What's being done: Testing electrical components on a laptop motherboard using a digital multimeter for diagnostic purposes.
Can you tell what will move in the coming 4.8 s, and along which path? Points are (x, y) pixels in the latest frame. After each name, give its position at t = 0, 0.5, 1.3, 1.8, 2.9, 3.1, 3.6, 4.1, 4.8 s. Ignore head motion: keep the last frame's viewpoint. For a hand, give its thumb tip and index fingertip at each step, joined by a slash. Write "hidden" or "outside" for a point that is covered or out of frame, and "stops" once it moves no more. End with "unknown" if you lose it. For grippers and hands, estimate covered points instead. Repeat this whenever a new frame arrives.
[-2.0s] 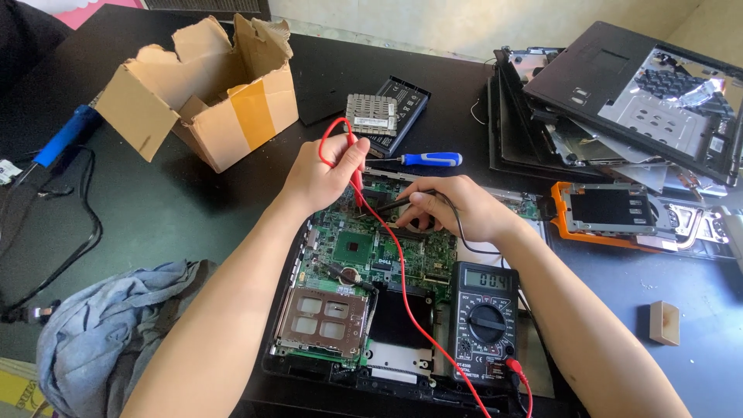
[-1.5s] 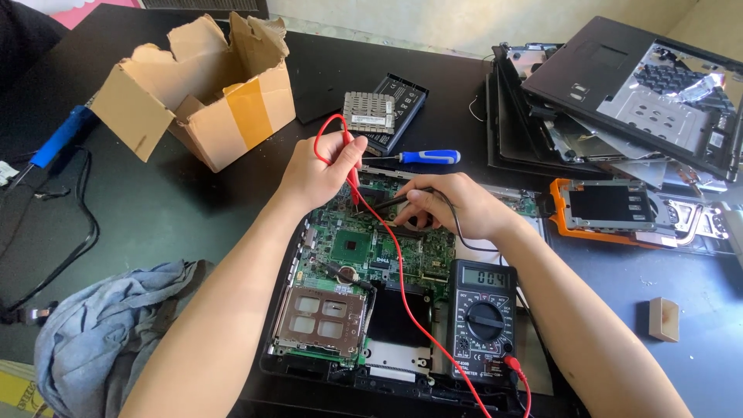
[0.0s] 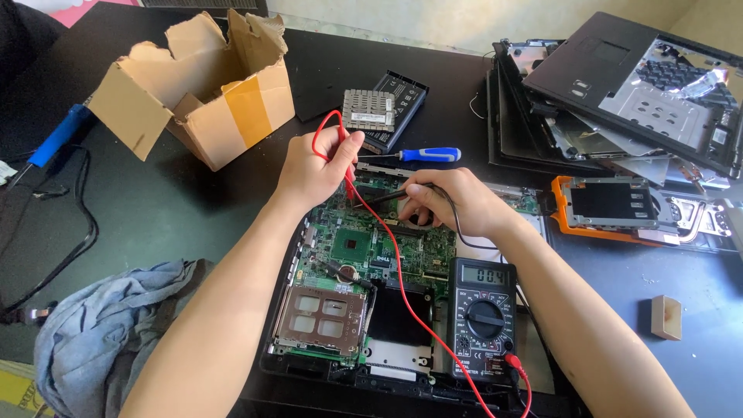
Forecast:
red multimeter probe: (347, 163) (348, 162) (348, 163) (339, 159) hidden hidden (323, 158) (324, 188) (328, 230)
left hand: (361, 133)/(354, 164) (363, 136)/(357, 161) (363, 134)/(359, 161) (351, 123)/(350, 156) (512, 327)/(489, 319) (473, 261)/(456, 261) (338, 169)/(335, 158) (337, 198)/(344, 200) (329, 224)/(355, 231)

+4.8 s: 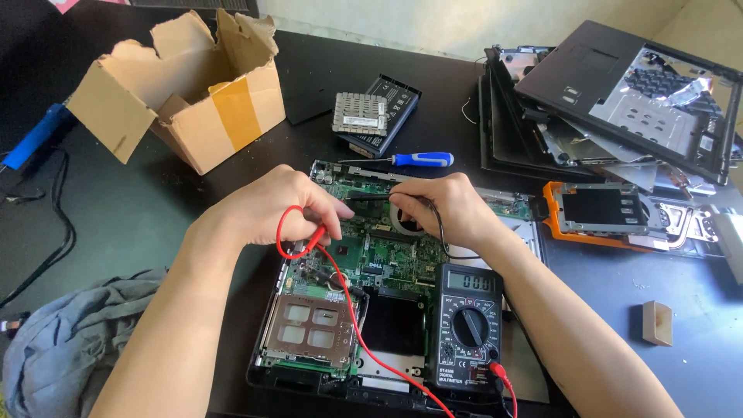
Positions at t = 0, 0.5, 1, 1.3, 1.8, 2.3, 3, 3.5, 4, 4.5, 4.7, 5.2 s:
red multimeter probe: (317, 236) (325, 205) (329, 208) (330, 210) (329, 210) (334, 204) (327, 198) (321, 195) (324, 196) stops
black multimeter probe: (383, 197) (391, 188) (391, 188) (392, 191) (393, 192) (394, 186) (392, 186) stops
left hand: (318, 230)/(345, 236) (331, 210)/(342, 217) (335, 210)/(342, 216) (335, 213)/(341, 216) (336, 213)/(343, 215) (341, 208)/(346, 211) (333, 200)/(336, 206) (328, 197)/(331, 203) (330, 198)/(333, 204) stops
right hand: (397, 192)/(390, 198) (404, 186)/(391, 185) (403, 187)/(390, 187) (403, 187)/(392, 194) (404, 186)/(396, 197) (406, 184)/(394, 186) (402, 184)/(394, 189) (401, 185)/(392, 184) (399, 190)/(384, 176) stops

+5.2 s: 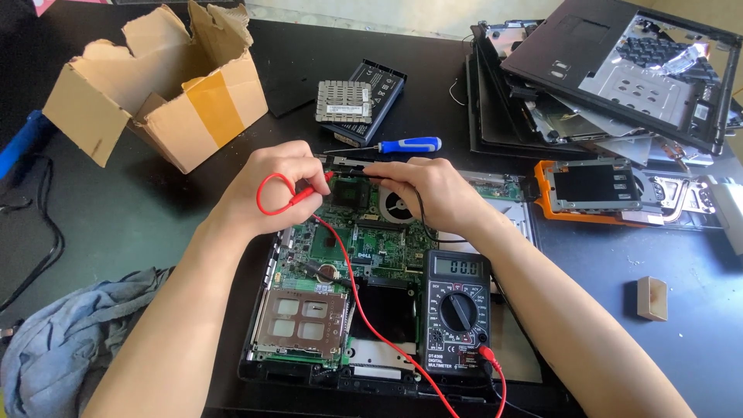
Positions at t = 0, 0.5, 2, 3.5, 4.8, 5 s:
red multimeter probe: (312, 188) (312, 185) (294, 161) (293, 156) hidden hidden
black multimeter probe: (371, 174) (376, 176) (356, 196) (339, 154) (360, 150) (374, 190)
left hand: (318, 190)/(320, 200) (319, 185)/(325, 191) (301, 154)/(291, 145) (300, 143)/(282, 126) (379, 228)/(377, 228) (474, 332)/(425, 341)
right hand: (388, 181)/(368, 168) (385, 182)/(372, 170) (376, 201)/(350, 188) (333, 167)/(335, 159) (362, 120)/(362, 154) (389, 163)/(386, 208)

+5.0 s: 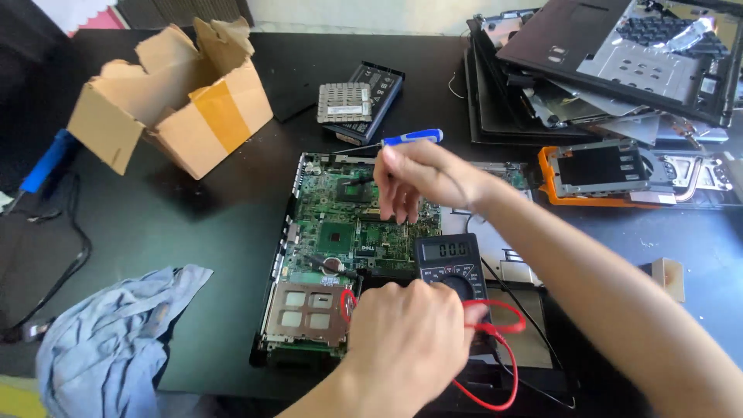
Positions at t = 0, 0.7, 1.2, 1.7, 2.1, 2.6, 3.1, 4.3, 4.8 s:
red multimeter probe: hidden hidden hidden (265, 148) (286, 165) (287, 165) (288, 164) (289, 158) (283, 155)
black multimeter probe: (371, 178) (374, 181) (373, 184) (349, 146) (345, 159) (346, 162) (348, 159) stops
left hand: (479, 315)/(431, 326) (468, 290)/(439, 306) (458, 286)/(445, 294) (238, 108)/(275, 142) (284, 139)/(291, 159) (288, 139)/(294, 156) (287, 139)/(296, 155) (302, 150)/(289, 148) (292, 143)/(282, 143)
right hand: (383, 150)/(385, 196) (373, 159)/(377, 202) (372, 166)/(383, 206) (346, 123)/(337, 149) (331, 151)/(332, 167) (336, 153)/(334, 166) (335, 158)/(333, 168) (337, 154)/(335, 165) (337, 147)/(336, 159)

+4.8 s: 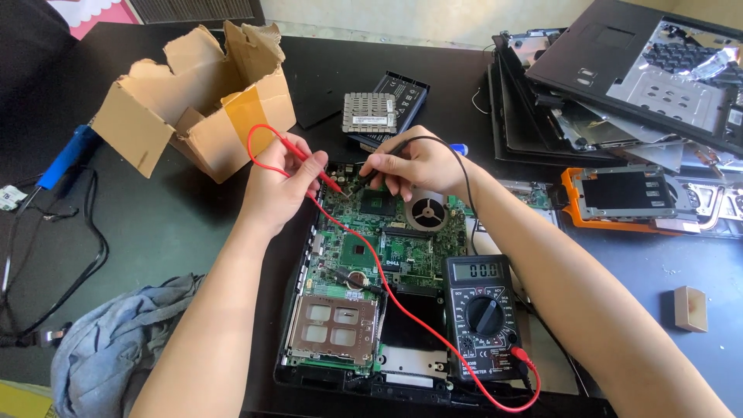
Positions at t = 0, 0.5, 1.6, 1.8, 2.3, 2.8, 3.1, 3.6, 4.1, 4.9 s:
red multimeter probe: (312, 166) (304, 160) (325, 176) (340, 188) (341, 183) (340, 184) (342, 184) (348, 186) (369, 210) (437, 203)
black multimeter probe: (376, 170) (374, 168) (393, 169) (389, 178) (388, 176) (388, 178) (389, 175) (427, 166) (441, 197) (514, 228)
left hand: (323, 154)/(311, 153) (314, 147)/(303, 148) (340, 169)/(323, 162) (354, 186)/(338, 178) (353, 184)/(336, 175) (353, 184)/(336, 173) (354, 185)/(337, 174) (370, 189)/(349, 178) (388, 217)/(385, 212) (442, 211)/(442, 207)
right hand: (369, 161)/(365, 173) (371, 173)/(362, 173) (379, 169)/(381, 186) (376, 172)/(377, 187) (377, 171)/(376, 187) (376, 172)/(375, 185) (379, 164)/(378, 180) (398, 181)/(415, 175) (420, 206)/(422, 205) (488, 227)/(488, 225)

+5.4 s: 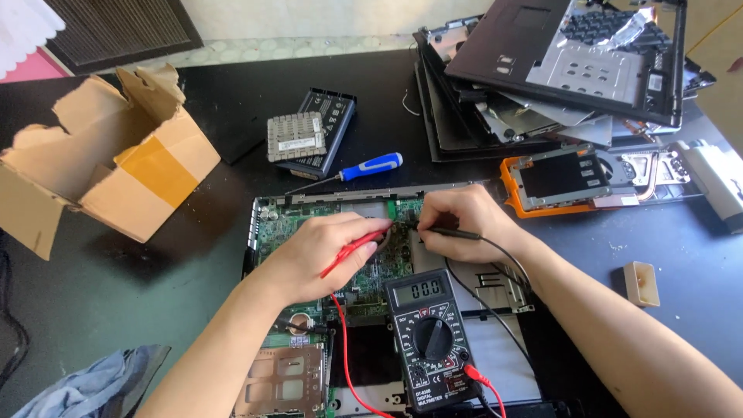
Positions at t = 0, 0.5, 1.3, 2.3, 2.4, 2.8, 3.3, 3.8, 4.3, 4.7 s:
red multimeter probe: (362, 242) (361, 242) hidden (324, 289) (334, 280) (397, 256) (360, 223) (382, 226) stops
black multimeter probe: (450, 232) (456, 224) (446, 198) (461, 247) (462, 248) (453, 205) (451, 226) stops
left hand: (374, 238)/(388, 225) (370, 242)/(388, 227) (437, 340)/(390, 336) (410, 330)/(415, 338) (408, 330)/(414, 341) (411, 259)/(394, 270) (366, 225)/(339, 230) (366, 246)/(357, 255) (363, 257)/(363, 262) (365, 257)/(362, 267)
right hand: (422, 235)/(423, 233) (425, 230)/(423, 227) (428, 199)/(419, 212) (458, 305)/(421, 277) (457, 305)/(420, 276) (464, 182)/(423, 210) (422, 228)/(418, 222) (421, 231)/(423, 230) stops

